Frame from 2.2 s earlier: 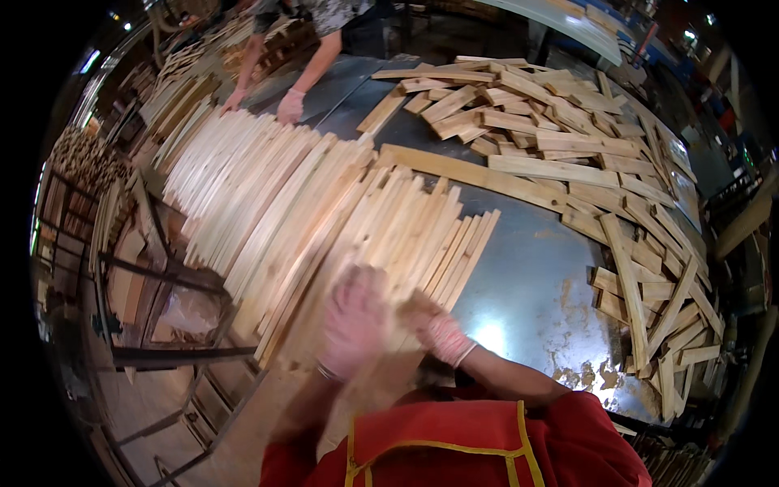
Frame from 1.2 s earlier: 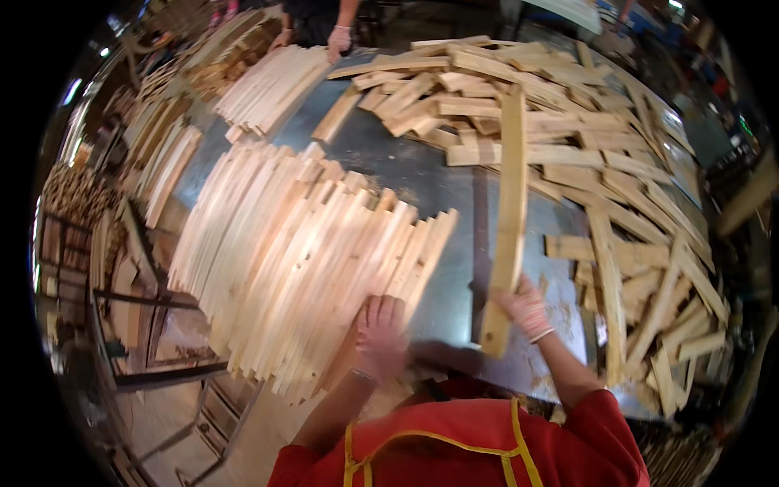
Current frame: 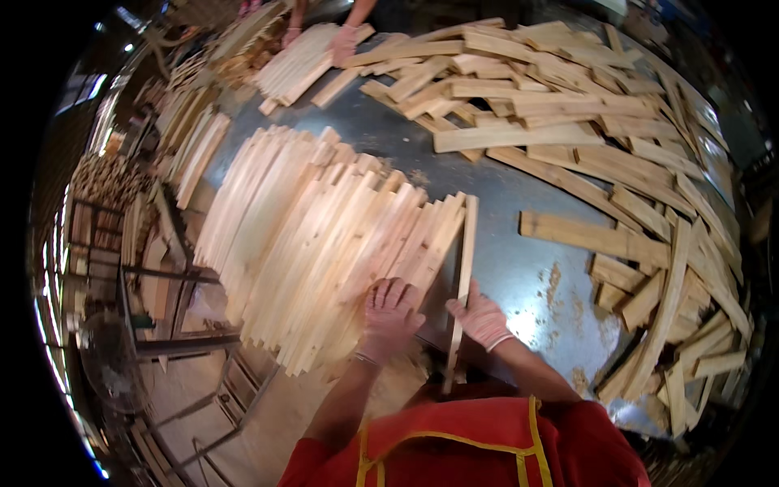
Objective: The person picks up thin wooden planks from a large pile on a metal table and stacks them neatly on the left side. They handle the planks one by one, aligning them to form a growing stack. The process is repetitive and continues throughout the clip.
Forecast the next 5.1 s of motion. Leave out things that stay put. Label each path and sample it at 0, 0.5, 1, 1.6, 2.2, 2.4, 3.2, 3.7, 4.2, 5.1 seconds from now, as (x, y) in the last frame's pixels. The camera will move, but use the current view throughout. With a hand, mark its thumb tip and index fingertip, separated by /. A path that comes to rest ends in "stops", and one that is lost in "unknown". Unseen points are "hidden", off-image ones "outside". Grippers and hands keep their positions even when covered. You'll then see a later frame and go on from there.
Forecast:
pale wooden plank: (464, 286) (447, 252) (375, 201) hidden hidden hidden hidden hidden hidden hidden
tan wooden plank: (596, 237) (596, 237) (596, 237) (465, 190) (434, 251) (356, 236) (511, 213) (486, 252) (302, 216) (602, 260)
rough wooden plank: hidden hidden hidden (610, 273) (480, 202) (481, 207) (560, 339) (578, 299) (581, 309) (567, 471)
left hand: (418, 320)/(413, 286) (428, 332)/(432, 312) (332, 282)/(341, 257) (311, 227)/(301, 197) (390, 282)/(404, 247) (329, 286)/(339, 270) (411, 233)/(413, 191) (442, 285)/(442, 283) (293, 259)/(284, 236) (539, 254)/(535, 210)
right hand: (455, 300)/(483, 277) (429, 289)/(440, 281) (328, 239)/(342, 244) (458, 227)/(464, 202) (502, 236)/(505, 202) (495, 249)/(501, 220) (538, 365)/(539, 344) (546, 361)/(577, 339) (548, 372)/(580, 351) (556, 470)/(561, 469)

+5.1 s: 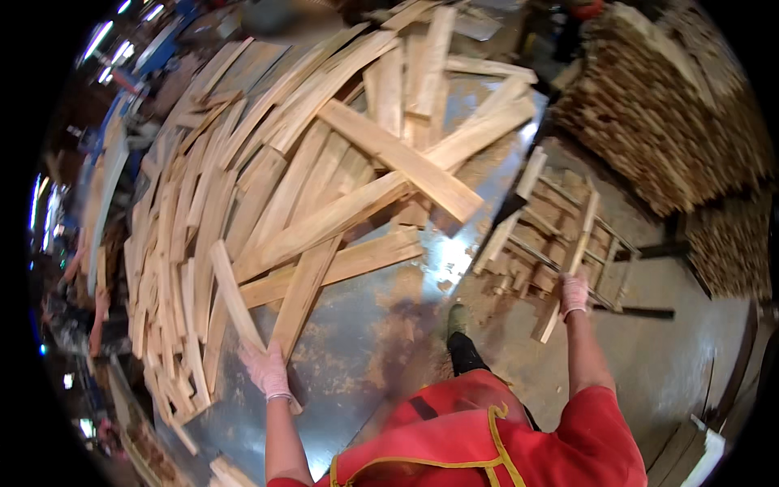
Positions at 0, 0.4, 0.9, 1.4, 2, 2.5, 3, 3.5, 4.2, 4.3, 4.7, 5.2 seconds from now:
tan wooden plank: (247, 319) (244, 314) (283, 405) outside outside hidden hidden hidden hidden hidden hidden hidden
rough wooden plank: (570, 262) (519, 237) (506, 225) (506, 225) hidden hidden hidden hidden hidden hidden hidden hidden
smooth wooden plank: (307, 286) (307, 286) (307, 286) (307, 286) (314, 338) (292, 427) (271, 440) (234, 278) (239, 271) (245, 268) (317, 369) (288, 465)
yellowish wooden plank: (329, 219) (329, 219) (329, 219) (329, 219) (306, 289) (320, 256) (324, 259) (484, 234) (516, 229) (530, 234) stops
left hand: (277, 340)/(243, 337) (279, 344)/(245, 342) (319, 398)/(315, 388) outside (324, 409)/(291, 393) (314, 478)/(290, 467) outside/(267, 480) (274, 349)/(242, 340) (287, 341)/(246, 335) (289, 334)/(259, 325) (360, 443)/(355, 421) (317, 485)/(308, 479)
right hand: (563, 280)/(565, 271) (520, 234)/(521, 232) (342, 332)/(346, 323) (326, 402)/(322, 386) (323, 335)/(298, 306) (282, 269)/(268, 236) (352, 313)/(344, 273) (470, 311)/(474, 284) (525, 230)/(529, 227) (518, 249)/(519, 245) (372, 397)/(368, 390) (293, 470)/(283, 453)

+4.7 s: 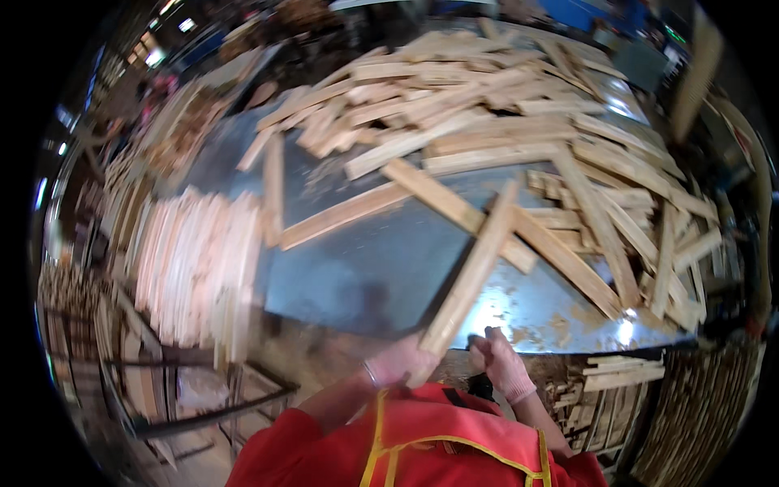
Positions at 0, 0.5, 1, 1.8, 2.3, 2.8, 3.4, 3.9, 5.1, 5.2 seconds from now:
smooth wooden plank: (469, 280) (304, 287) (260, 272) (260, 275) hidden hidden hidden hidden hidden hidden
knotty wooden plank: (274, 189) (274, 189) (278, 181) (293, 240) (412, 263) (486, 267) (478, 264) (478, 254) (367, 212) (354, 224)
pinkish wooden plank: (344, 214) (344, 214) (344, 214) (344, 214) (344, 214) (393, 278) (262, 271) (258, 276) hidden hidden
golden wooden plank: (456, 213) (456, 213) (456, 213) (456, 213) (456, 213) (456, 213) (456, 213) (456, 213) (432, 210) (422, 228)
left hand: (438, 357)/(442, 339) (323, 331)/(315, 317) (274, 314)/(255, 301) (264, 306)/(246, 281) (289, 274)/(273, 242) (386, 298)/(398, 295) (261, 313)/(248, 289) (381, 316)/(382, 281) (342, 285)/(336, 269) (334, 287)/(330, 274)
right hand: (491, 343)/(483, 335) (327, 299)/(334, 278) (275, 265)/(274, 252) (296, 284)/(299, 264) (396, 334)/(424, 298) (491, 323)/(487, 302) (507, 303)/(459, 294) (449, 331)/(481, 309) (462, 257)/(475, 226) (438, 270)/(455, 238)

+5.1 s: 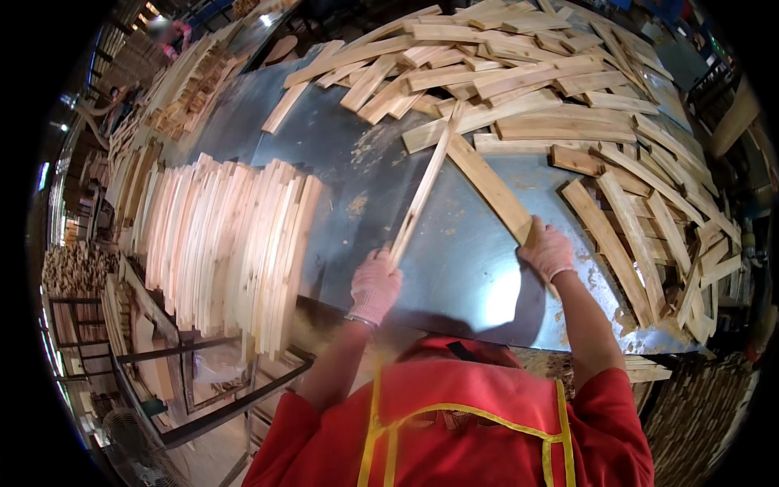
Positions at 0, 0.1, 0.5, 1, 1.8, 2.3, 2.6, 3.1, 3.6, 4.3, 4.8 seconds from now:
knotty wooden plank: (422, 192) (406, 204) (482, 174) (651, 120) hidden hidden hidden hidden hidden hidden hidden
golden wooden plank: (497, 198) (488, 218) (466, 206) (471, 227) (417, 250) (299, 268) hidden hidden hidden hidden hidden
tan wooden plank: (609, 250) (609, 250) (609, 250) (609, 250) (494, 250) (463, 237) (419, 219) (309, 257) hidden hidden hidden
brownish wooden plank: (596, 168) (596, 168) (596, 168) (596, 168) (596, 168) (596, 168) (596, 168) (571, 174) (422, 236) (315, 255) hidden
wide pale wooden plank: hidden hidden hidden hidden (645, 184) (645, 184) (645, 184) (645, 184) (645, 184) (622, 183) (518, 216)
left hand: (395, 274)/(387, 256) (385, 275)/(378, 260) (470, 255)/(474, 233) (484, 268)/(460, 233) (416, 293)/(409, 266) (370, 286)/(347, 256) (399, 277)/(384, 268) (329, 284)/(304, 258) (415, 262)/(403, 262) (404, 266)/(391, 244) (414, 260)/(397, 235)
right hand: (523, 250)/(536, 218) (499, 264)/(517, 230) (455, 296)/(479, 251) (638, 186)/(647, 178) (499, 282)/(517, 243) (455, 210)/(475, 192) (458, 227)/(467, 220) (559, 180)/(558, 182) (440, 296)/(435, 290) (593, 172)/(584, 171) (482, 251)/(477, 245)

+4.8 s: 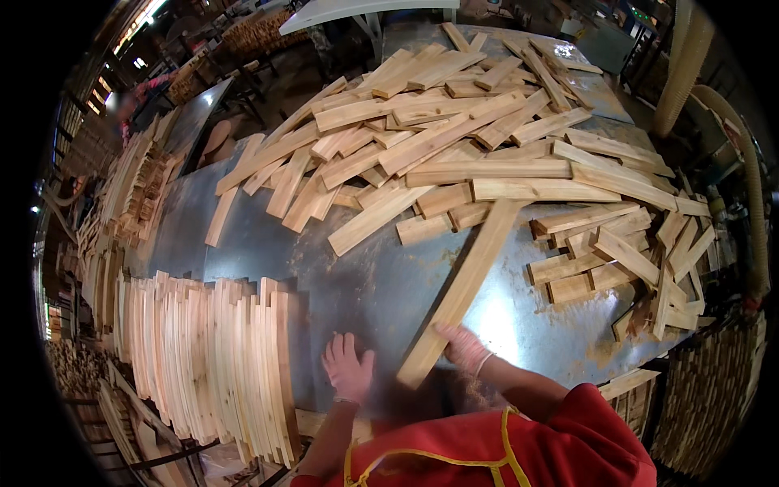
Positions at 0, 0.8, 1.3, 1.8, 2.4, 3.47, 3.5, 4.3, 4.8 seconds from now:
wide pale wooden plank: (460, 292) (285, 362) (287, 373) hidden hidden hidden hidden hidden hidden
light wooden plank: (548, 190) (548, 190) (512, 208) (492, 361) (453, 315) (320, 346) (307, 354) hidden hidden
pale wooden plank: hidden hidden hidden (547, 306) (547, 306) (518, 314) (507, 313) (305, 360) (310, 379)
light wooden plank: hidden hidden hidden hidden hidden (618, 238) (618, 238) (619, 229) (451, 351)
left hand: (370, 354)/(349, 334) (318, 375)/(292, 353) (357, 358)/(338, 338) (356, 345)/(340, 326) (420, 362)/(401, 336) (336, 397)/(313, 381) (323, 398)/(298, 382) (311, 389)/(287, 369) (441, 364)/(438, 358)
right hand: (435, 329)/(430, 322) (513, 200)/(523, 187) (489, 193)/(505, 177) (490, 329)/(502, 308) (470, 360)/(493, 331) (503, 312)/(534, 289) (494, 320)/(523, 295) (586, 229)/(577, 232) (449, 405)/(447, 391)

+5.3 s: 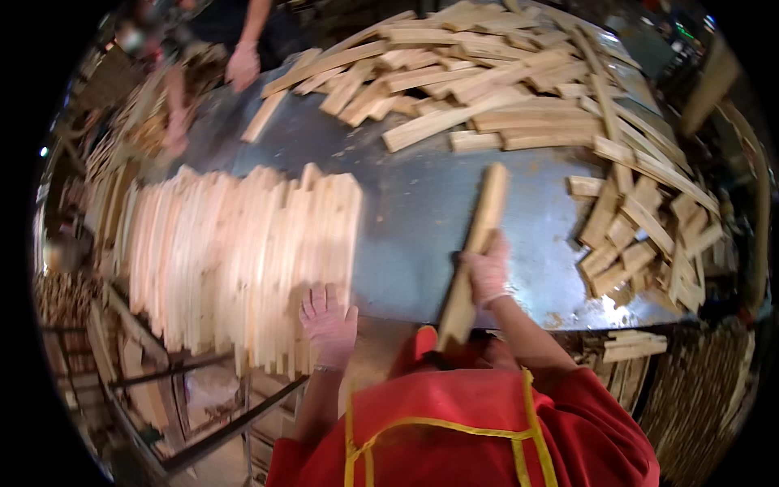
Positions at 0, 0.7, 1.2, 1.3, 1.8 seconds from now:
yellow-brown wooden plank: (475, 258) (341, 263) (363, 259) hidden hidden
long pale wooden plank: (639, 164) (619, 146) (564, 213) (545, 229) (347, 275)
pale knotty wooden plank: hidden (696, 179) (696, 179) (696, 179) (607, 191)
left hand: (357, 309)/(334, 285) (343, 310)/(321, 278) (473, 296)/(464, 251) (484, 298)/(473, 255) (356, 323)/(335, 294)
right hand: (465, 256)/(489, 233) (600, 168)/(614, 153) (541, 233)/(527, 213) (519, 258)/(504, 238) (581, 222)/(583, 223)

